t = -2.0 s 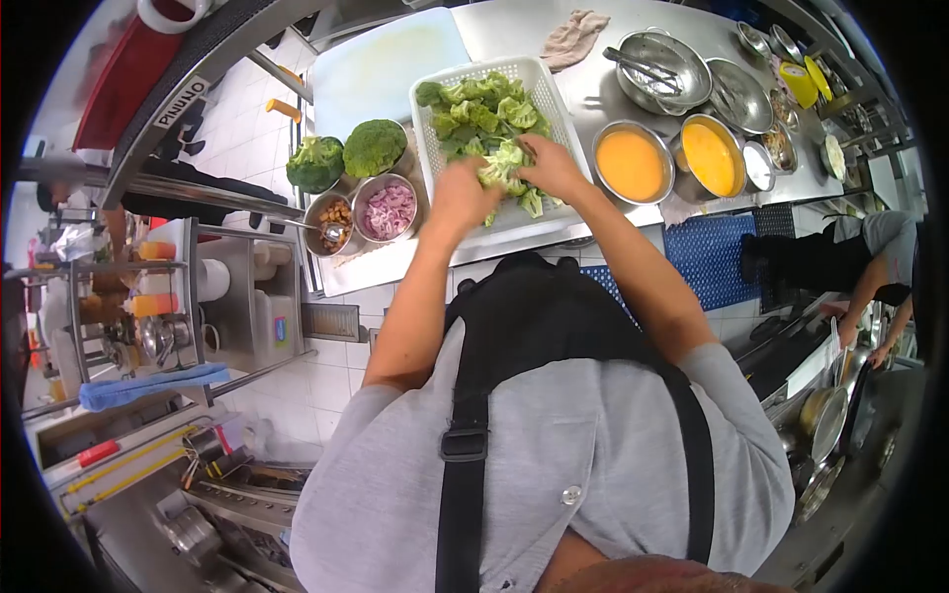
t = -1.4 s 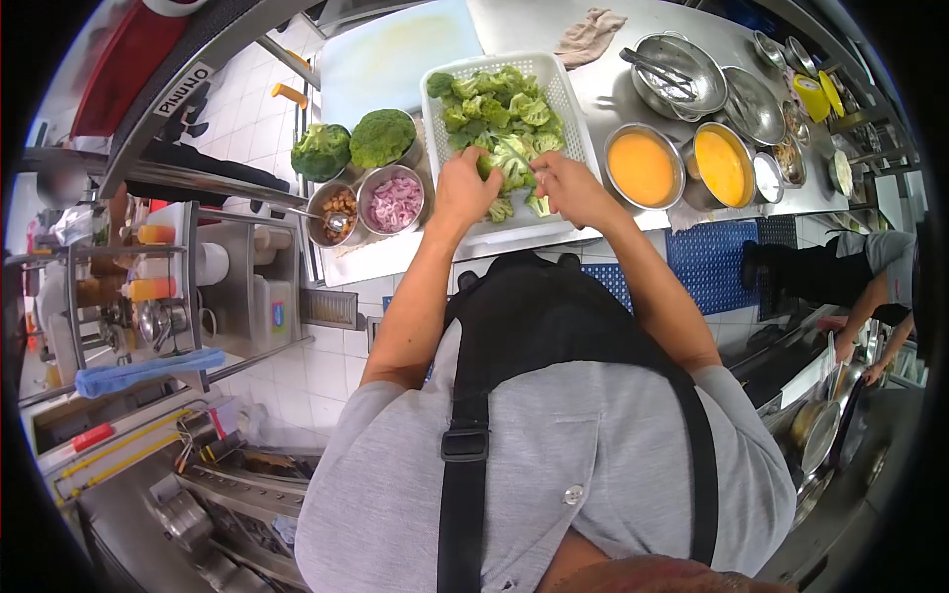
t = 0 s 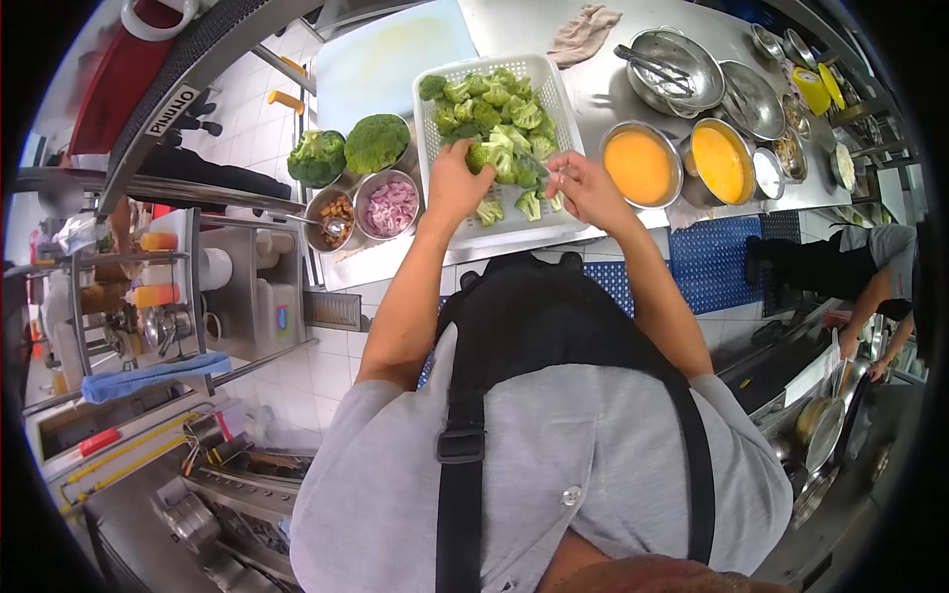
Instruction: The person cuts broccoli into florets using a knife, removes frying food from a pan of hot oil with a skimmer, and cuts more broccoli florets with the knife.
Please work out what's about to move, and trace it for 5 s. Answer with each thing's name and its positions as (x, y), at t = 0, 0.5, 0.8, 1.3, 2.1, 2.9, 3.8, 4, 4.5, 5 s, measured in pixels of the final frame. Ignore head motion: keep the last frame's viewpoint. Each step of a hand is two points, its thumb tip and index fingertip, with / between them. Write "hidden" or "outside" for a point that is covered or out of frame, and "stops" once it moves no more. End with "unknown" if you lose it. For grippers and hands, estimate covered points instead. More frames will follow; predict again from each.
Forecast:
small kitchen knife: (546, 168) (517, 177) (501, 166) (546, 163) (507, 168) (541, 169) (509, 171) (506, 170) (501, 127) (361, 126)
partly cut broccoli chunk: (495, 157) (493, 166) (492, 167) (503, 158) (494, 162) (498, 158) (494, 161) (492, 161) (484, 172) (430, 227)
left hand: (491, 169)/(473, 147) (496, 174)/(480, 158) (494, 175)/(477, 157) (506, 181)/(487, 157) (493, 177)/(483, 165) (493, 179)/(470, 150) (493, 175)/(468, 159) (491, 178)/(468, 163) (483, 190)/(466, 163) (431, 243)/(409, 220)
right hand: (553, 176)/(547, 170) (529, 179)/(528, 183) (513, 171)/(513, 175) (555, 164)/(551, 163) (518, 179)/(519, 186) (551, 179)/(545, 176) (522, 182)/(524, 184) (520, 179)/(522, 181) (517, 166)/(514, 132) (378, 182)/(391, 144)

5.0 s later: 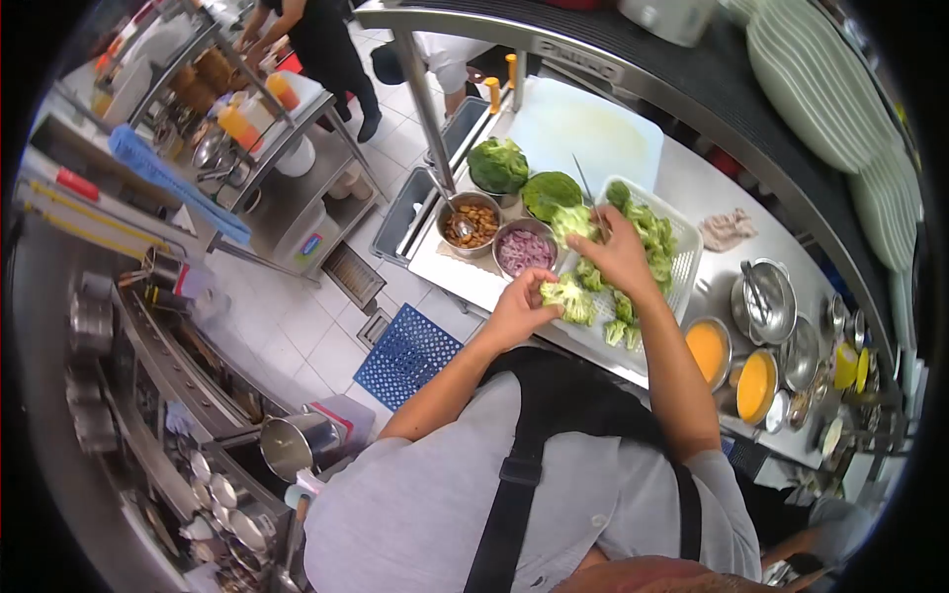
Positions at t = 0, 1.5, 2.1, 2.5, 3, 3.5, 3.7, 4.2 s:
small kitchen knife: (587, 190) (656, 297) (649, 301) (641, 298) (640, 283) (655, 300) (651, 305) (655, 315)
partly cut broccoli chunk: (568, 299) (640, 283) (640, 284) (639, 288) (638, 290) (637, 310) stops
left hand: (559, 311)/(556, 282) (635, 275)/(644, 260) (633, 277)/(644, 259) (628, 280)/(641, 265) (628, 286)/(642, 282) (635, 307)/(641, 285) (647, 320)/(649, 294) (632, 333)/(645, 298)
right hand: (570, 240)/(591, 220) (663, 323)/(660, 301) (655, 323)/(656, 307) (648, 321)/(670, 290) (644, 309)/(665, 279) (667, 319)/(656, 297) (661, 320)/(652, 297) (671, 325)/(657, 302)

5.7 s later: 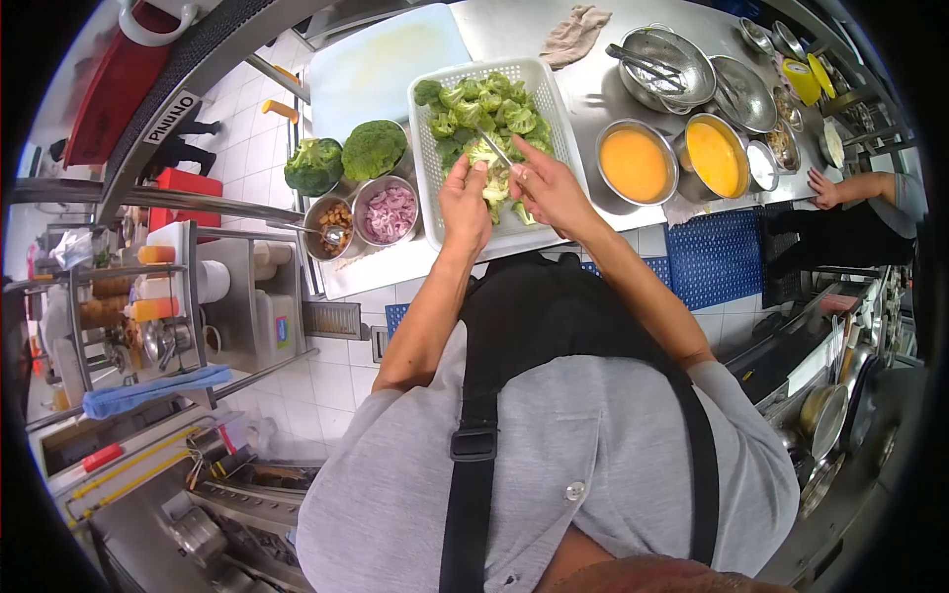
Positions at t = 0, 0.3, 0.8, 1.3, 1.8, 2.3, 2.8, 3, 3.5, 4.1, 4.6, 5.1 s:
small kitchen knife: (501, 156) (499, 153) (536, 137) (507, 167) (511, 163) (495, 158) (527, 137) (574, 111) (570, 141) (503, 180) (509, 164) (521, 155)
partly cut broccoli chunk: (492, 175) (496, 175) (487, 179) (491, 160) (489, 156) (501, 164) (482, 172) (482, 172) hidden hidden hidden hidden
dark green broccoli head: (313, 166) (313, 166) (313, 166) (313, 166) (313, 166) (313, 166) (313, 166) (313, 166) (313, 166) (303, 167) (303, 158) (336, 118)
left hand: (481, 163)/(482, 144) (489, 168)/(493, 152) (471, 163)/(486, 155) (475, 162)/(471, 147) (482, 167)/(471, 137) (489, 175)/(474, 143) (458, 157)/(452, 130) (476, 139)/(451, 106) (502, 202)/(498, 176) (313, 169)/(274, 176) (300, 152)/(271, 169) (342, 135)/(320, 119)
right hand: (518, 173)/(515, 143) (518, 172)/(516, 139) (549, 144)/(535, 140) (525, 175)/(510, 152) (531, 177)/(517, 148) (518, 182)/(513, 143) (545, 140)/(533, 125) (584, 119)/(570, 106) (578, 162)/(564, 141) (510, 203)/(510, 183) (512, 193)/(509, 177) (519, 176)/(520, 157)

